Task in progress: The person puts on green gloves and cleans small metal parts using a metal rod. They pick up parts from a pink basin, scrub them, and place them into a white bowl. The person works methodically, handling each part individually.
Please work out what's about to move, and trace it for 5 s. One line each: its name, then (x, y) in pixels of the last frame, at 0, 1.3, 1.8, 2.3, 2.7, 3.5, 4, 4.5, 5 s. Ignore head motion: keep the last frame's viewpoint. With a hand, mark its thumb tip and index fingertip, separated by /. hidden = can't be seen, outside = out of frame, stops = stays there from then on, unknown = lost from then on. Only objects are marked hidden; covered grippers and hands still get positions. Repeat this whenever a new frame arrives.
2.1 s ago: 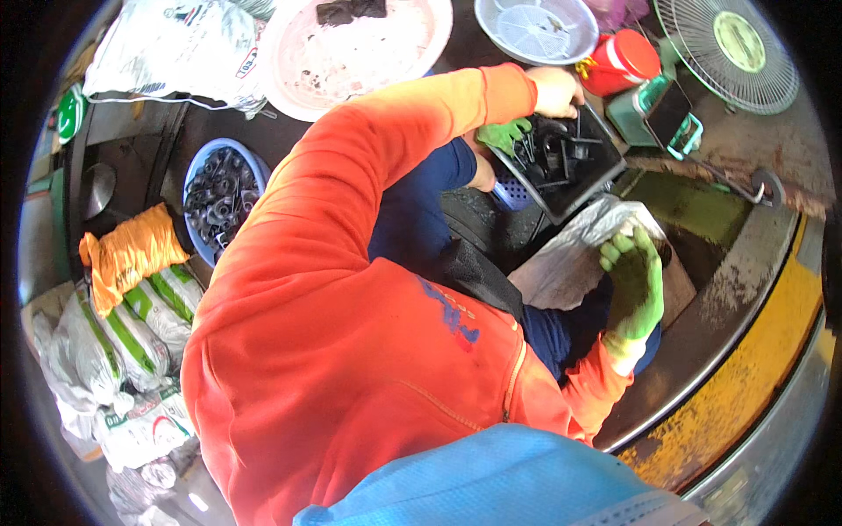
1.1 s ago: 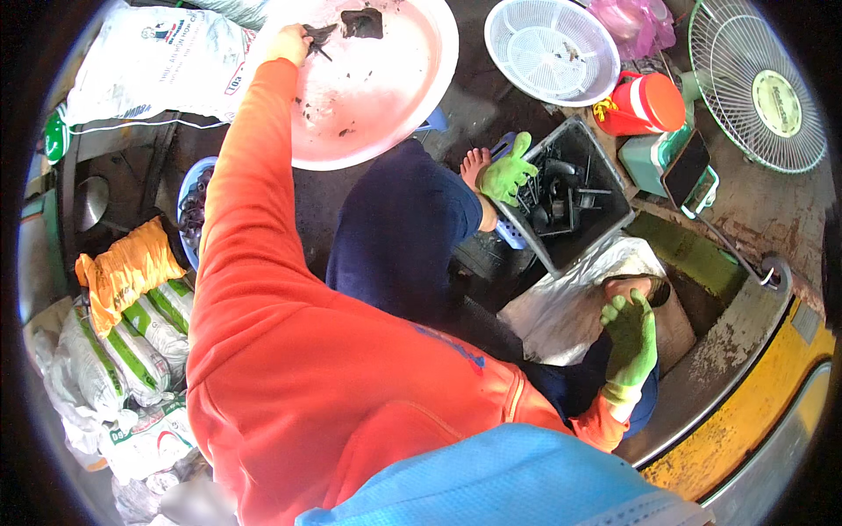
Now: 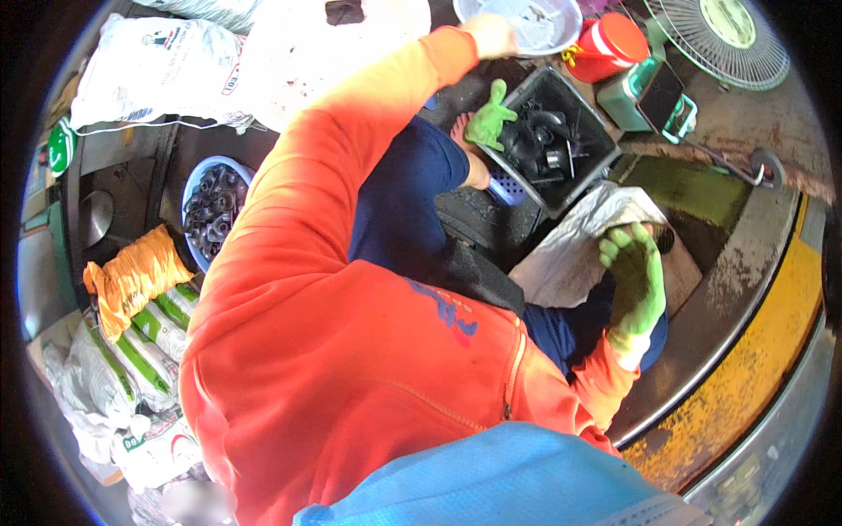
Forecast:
black square molded part: (343, 12) (311, 24) (540, 97) hidden hidden hidden hidden hidden hidden
left hand: (516, 53)/(504, 45) (304, 29)/(298, 22) (543, 75)/(534, 62) (535, 238)/(547, 223) (539, 174)/(537, 161) (609, 251)/(603, 251) (594, 259)/(602, 243) (602, 252)/(592, 251) (561, 284)/(563, 280)
right hand: (656, 255)/(634, 227) (657, 248)/(632, 222) (660, 256)/(637, 223) (672, 265)/(651, 229) (665, 261)/(647, 228) (725, 313)/(723, 289) (721, 301)/(717, 279) (719, 297)/(715, 275) (719, 289)/(715, 268)

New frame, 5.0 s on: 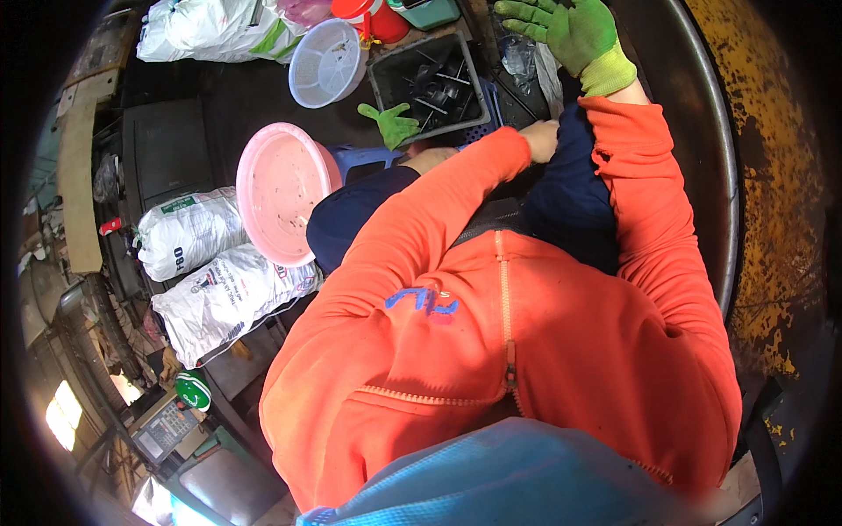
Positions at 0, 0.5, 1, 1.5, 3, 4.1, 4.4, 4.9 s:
green work glove: (392, 125) (392, 125) (395, 116) (372, 92) (449, 101) (457, 108) (447, 97) (431, 106)
left hand: (568, 150)/(571, 145) (453, 100)/(458, 67) (406, 117)/(367, 124) (369, 108)/(361, 102) (438, 94)/(438, 92) (455, 91)/(455, 84) (432, 85)/(441, 81) (432, 99)/(446, 94)
right hand: outside outside outside/(485, 6) (472, 19)/(457, 35) (439, 102)/(442, 105) (441, 111)/(439, 125) (439, 102)/(436, 110) (419, 141)/(418, 132)

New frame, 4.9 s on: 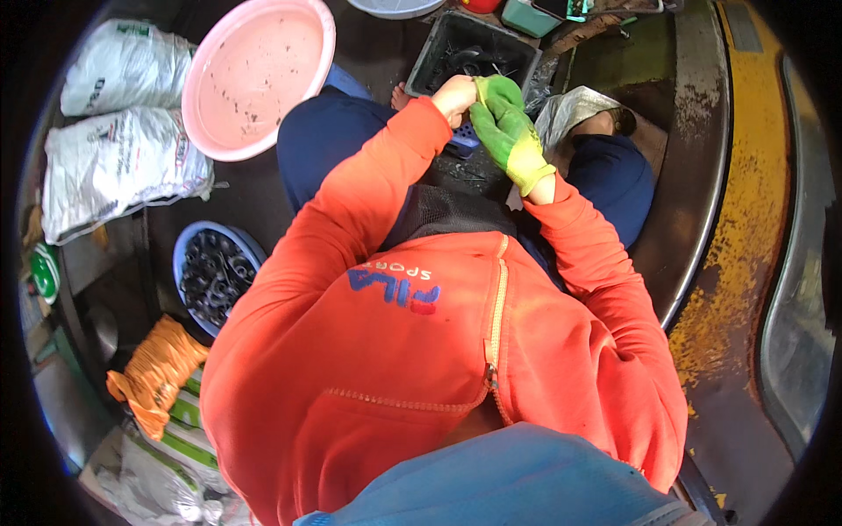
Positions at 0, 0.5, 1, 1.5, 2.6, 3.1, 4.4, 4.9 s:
green work glove: (497, 92) (512, 113) (507, 99) (510, 76) hidden hidden hidden hidden
left hand: (495, 85)/(506, 90) (513, 104)/(525, 110) (516, 97)/(529, 97) (510, 73)/(531, 54) (549, 38)/(576, 4) (575, 26)/outside (585, 57)/(599, 36) outside
right hand: (475, 112)/(474, 103) (464, 117)/(472, 116) (466, 124)/(467, 115) (453, 110)/(460, 102) (523, 88)/(537, 63) (556, 86)/(572, 91) (523, 118)/(531, 121) (686, 519)/outside

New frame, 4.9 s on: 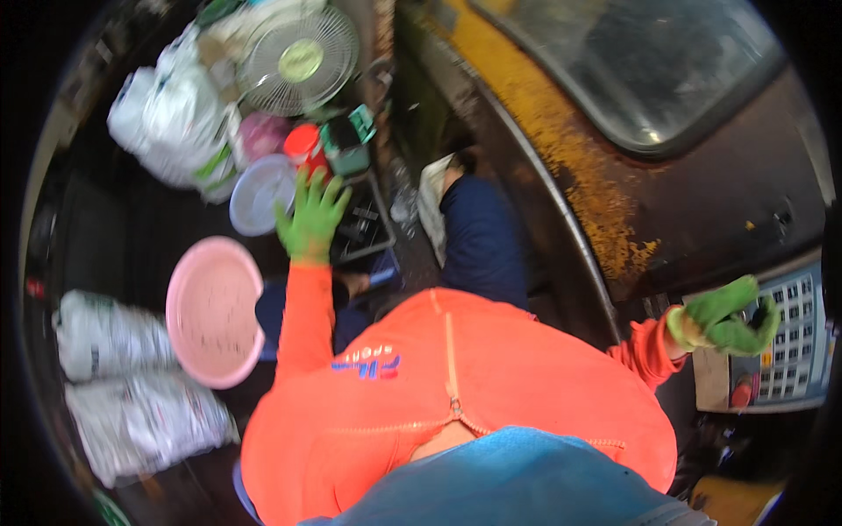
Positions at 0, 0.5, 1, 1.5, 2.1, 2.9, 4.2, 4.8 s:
black square molded part: hidden hidden hidden hidden hidden (426, 82) (248, 305) (248, 305)
yellow sliding machine door with window: (631, 99) (631, 99) outside outside outside outside outside (580, 5)
left hand: (273, 203)/(306, 166) (275, 225)/(304, 190) (305, 244)/(327, 236) (279, 249)/(292, 272) (330, 210)/(332, 230) (386, 81)/(396, 83) (362, 243)/(366, 230) (364, 291)/(361, 292)
right hand: (756, 282)/(767, 305) (741, 214)/(747, 213) (559, 21)/(571, 20) (700, 34)/(697, 42) (707, 72)/(710, 79) (462, 64)/(444, 58) (551, 54)/(560, 49) (633, 61)/(678, 64)

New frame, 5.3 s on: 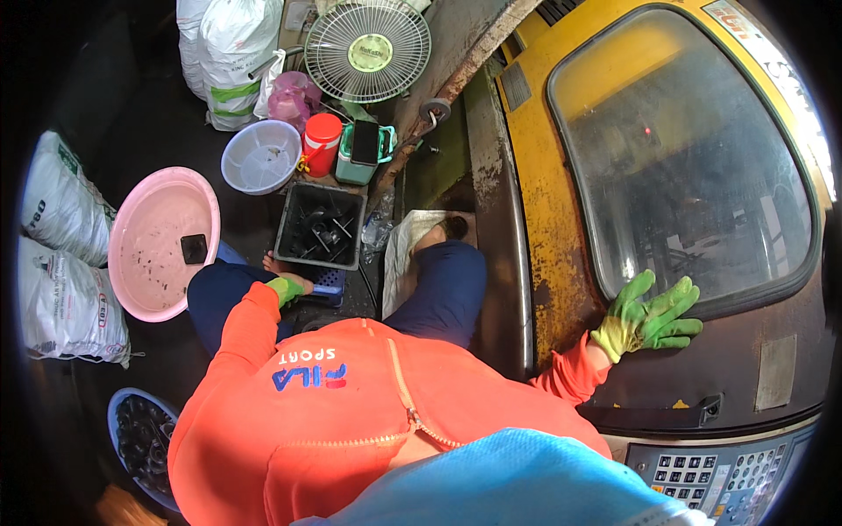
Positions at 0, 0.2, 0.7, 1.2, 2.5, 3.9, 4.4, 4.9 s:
bent metal rod: hidden hidden hidden hidden hidden (426, 132) (396, 159) (353, 227)
left hand: (304, 290)/(301, 288) (302, 290)/(299, 288) (304, 289)/(302, 286) (306, 291)/(305, 286) (305, 290)/(306, 281) (318, 270)/(321, 270) (313, 263)/(313, 265) (315, 245)/(319, 242)
right hand: (656, 277)/(687, 278) (659, 283)/(687, 280) (657, 280)/(687, 279) (657, 280)/(685, 280) (655, 279)/(685, 280) (403, 135)/(397, 142) (388, 174)/(383, 185) (359, 245)/(355, 255)

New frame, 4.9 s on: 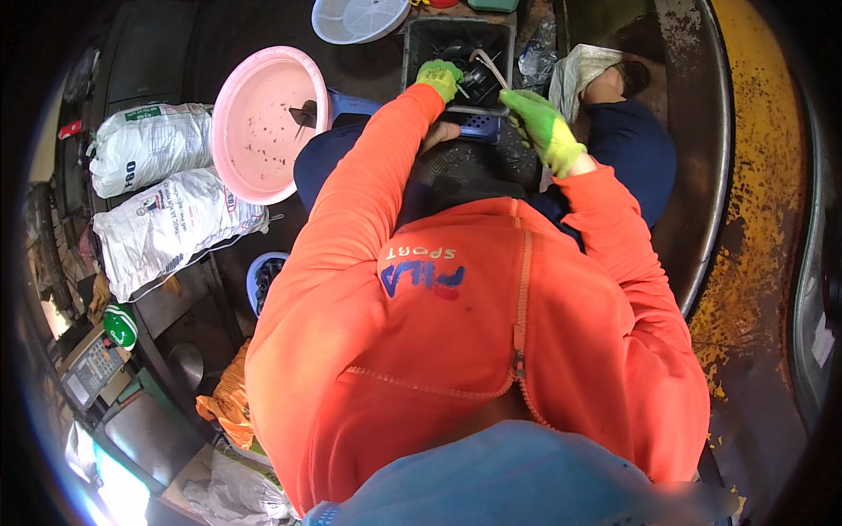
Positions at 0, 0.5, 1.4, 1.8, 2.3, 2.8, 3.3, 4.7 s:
black part with round metal insert: hidden (464, 91) (425, 82) (429, 90) stops
bent metal rod: (495, 71) (504, 70) (445, 94) (443, 103) (427, 93) (442, 101) (444, 80) (446, 90)
left hand: (453, 86)/(459, 81) (468, 108)/(458, 84) (436, 89)/(416, 75) (442, 92)/(421, 79) stops
right hand: (504, 95)/(501, 107) (490, 91)/(489, 96) (462, 113)/(454, 119) (455, 118)/(459, 119) (445, 119)/(449, 118) (454, 114)/(459, 121) (460, 113)/(459, 115) (459, 115)/(464, 116)

